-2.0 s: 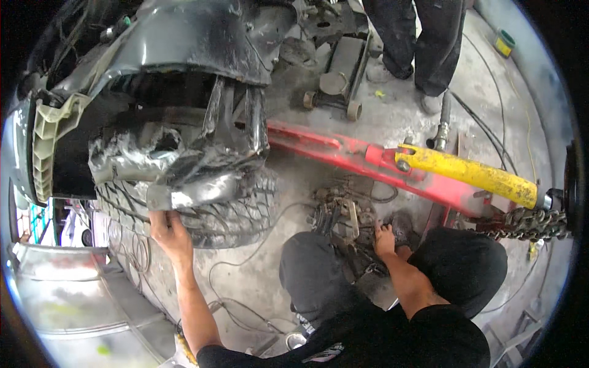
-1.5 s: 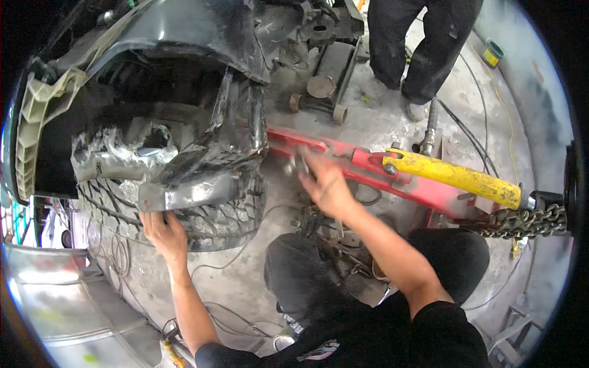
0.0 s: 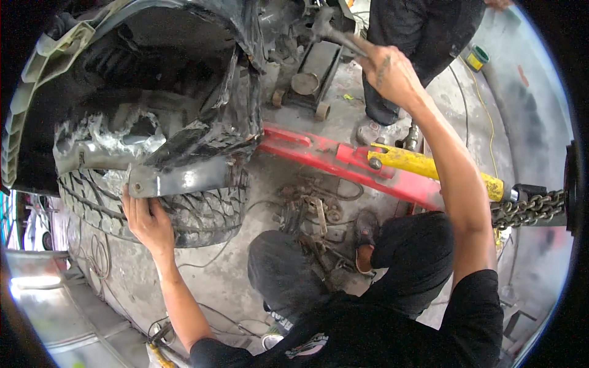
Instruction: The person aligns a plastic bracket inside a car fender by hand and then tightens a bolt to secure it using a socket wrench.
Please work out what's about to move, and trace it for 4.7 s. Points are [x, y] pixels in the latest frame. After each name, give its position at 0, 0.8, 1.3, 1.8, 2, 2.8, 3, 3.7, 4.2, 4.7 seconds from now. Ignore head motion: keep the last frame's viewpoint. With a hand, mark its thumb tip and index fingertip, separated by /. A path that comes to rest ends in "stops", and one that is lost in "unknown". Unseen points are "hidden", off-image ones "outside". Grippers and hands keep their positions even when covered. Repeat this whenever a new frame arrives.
metal hammer: [343, 39] [332, 49] [333, 74] [332, 96] [326, 58] [328, 48] [327, 97] [329, 45] [335, 71] [343, 122]
right hand: [359, 61]/[349, 39] [357, 68]/[344, 46] [358, 85]/[346, 63] [357, 96]/[342, 81] [350, 73]/[340, 54] [354, 76]/[344, 61] [351, 100]/[343, 88] [358, 72]/[347, 52] [360, 83]/[353, 71] [363, 130]/[355, 114]

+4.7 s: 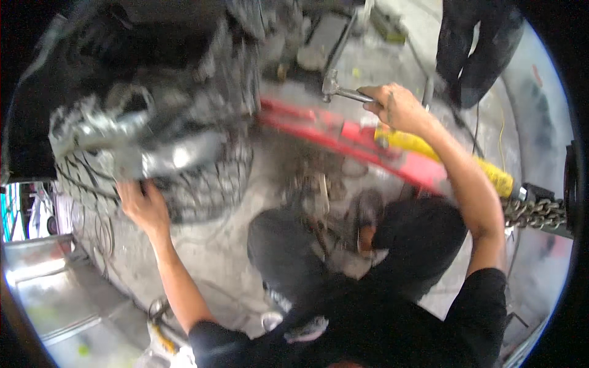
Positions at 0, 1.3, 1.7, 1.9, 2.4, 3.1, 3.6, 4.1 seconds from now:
metal hammer: [350, 94] [366, 178] stops
black plastic bracket: [293, 198] [286, 191] [309, 145] [309, 45] outside outside outside outside
small bolt with washer: hidden [294, 108] [346, 28] outside outside outside outside outside
left hand: [139, 176]/[130, 162] [286, 201]/[278, 194] [304, 160]/[293, 153] [320, 82]/[305, 86] [327, 11]/[314, 12] outside [328, 8]/[315, 4] [314, 2]/[298, 6]
right hand: [371, 104]/[363, 86] [299, 112]/[300, 115] [351, 25]/[340, 22] outside outside outside outside outside

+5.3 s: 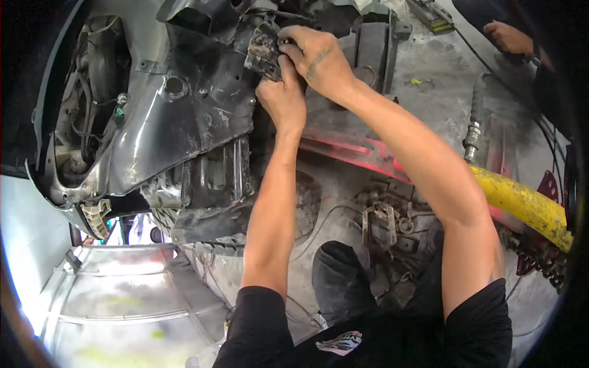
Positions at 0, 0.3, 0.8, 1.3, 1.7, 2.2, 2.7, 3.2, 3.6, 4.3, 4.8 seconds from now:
small bolt with washer: [280, 42] [285, 34] [278, 42] [289, 32] [281, 38] [290, 42] [268, 34] [265, 33] [263, 34] hidden hidden
left hand: [283, 56]/[292, 71] [285, 54]/[292, 67] [287, 53]/[288, 63] [286, 52]/[287, 57] [288, 51]/[292, 56] [286, 52]/[289, 58] [293, 50]/[294, 62] stops
right hand: [285, 43]/[285, 33] [294, 34]/[292, 27] [279, 39]/[286, 29] [293, 33]/[291, 25] [284, 39]/[284, 27] [294, 37]/[291, 31] [273, 36]/[270, 25] [266, 31]/[274, 24] [262, 33]/[272, 26] [265, 33]/[276, 24] [263, 33]/[278, 23]

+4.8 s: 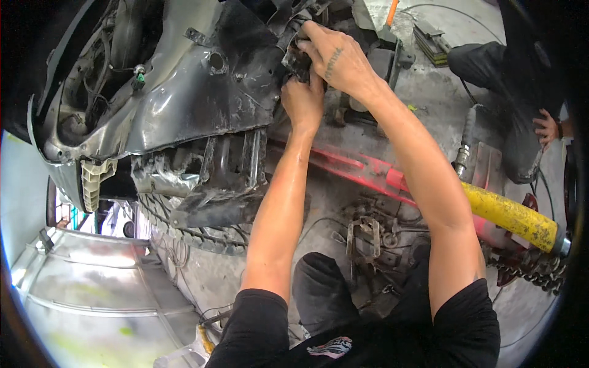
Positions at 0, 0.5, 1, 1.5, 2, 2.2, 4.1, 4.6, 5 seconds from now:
black plastic bracket: [299, 60] [296, 63] [302, 72] [304, 74] [307, 70] [305, 72] [317, 64] [297, 78] hidden
left hand: [316, 63]/[312, 76] [319, 71]/[311, 87] [323, 107]/[307, 110] [320, 115]/[307, 122] [324, 122]/[310, 114] [315, 140]/[303, 124] [252, 218]/[248, 211] [242, 232]/[236, 222] [249, 210]/[246, 195]
right hand: [296, 39]/[309, 34] [291, 42]/[303, 39] [295, 43]/[308, 41] [295, 36]/[309, 43] [297, 33]/[308, 39] [300, 38]/[316, 39] [313, 31]/[325, 36] [287, 53]/[289, 64] [357, 206]/[361, 206]

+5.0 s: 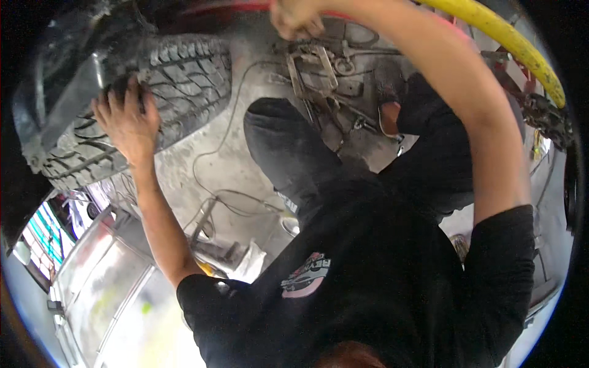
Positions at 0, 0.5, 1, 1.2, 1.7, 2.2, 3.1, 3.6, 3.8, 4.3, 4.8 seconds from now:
ratchet wrench: hidden hidden hidden hidden [372, 146] [375, 152] [380, 155] [387, 153] [390, 152] [377, 145] [349, 92]
chrome deep socket: hidden hidden hidden hidden [347, 145] [349, 149] [346, 150] [346, 150] [356, 149] [354, 149] [320, 103]
left hand: [147, 89]/[134, 74] [153, 86]/[141, 77] [146, 92]/[135, 80] [147, 89]/[137, 78] [145, 91]/[136, 80] [139, 92]/[127, 87] [142, 93]/[128, 89] [140, 91]/[131, 82] [141, 88]/[132, 78] [149, 90]/[137, 81] [153, 87]/[142, 79]
right hand: [292, 31]/[297, 30] [367, 121]/[365, 117] [360, 126]/[362, 124] [364, 130]/[366, 127] [368, 142]/[369, 136] [372, 150]/[376, 146] [382, 143]/[389, 141] [386, 142]/[388, 138] [386, 140]/[392, 146] [375, 153]/[377, 146] [342, 97]/[341, 86]

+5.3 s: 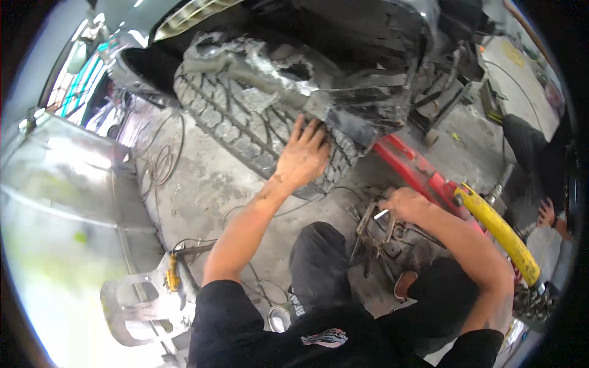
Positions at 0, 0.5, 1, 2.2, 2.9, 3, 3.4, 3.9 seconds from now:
ratchet wrench: [391, 208] [386, 189] [371, 197] [411, 247] [414, 216] [418, 207] [380, 210] [385, 213]
chrome deep socket: [380, 214] [363, 201] hidden [274, 197] [297, 217] [303, 219] [335, 222] [355, 208]
left hand: [327, 151]/[326, 142] [341, 182]/[343, 167] [351, 190]/[363, 181] [279, 205]/[277, 195] [304, 220]/[296, 206] [311, 219]/[301, 205] [338, 215]/[338, 204] [347, 200]/[350, 192]
right hand: [389, 209]/[386, 203] [383, 193]/[381, 183] [367, 197]/[360, 185] [410, 249]/[412, 243] [416, 221]/[419, 210] [415, 215]/[418, 202] [376, 226]/[373, 193] [387, 225]/[379, 195]

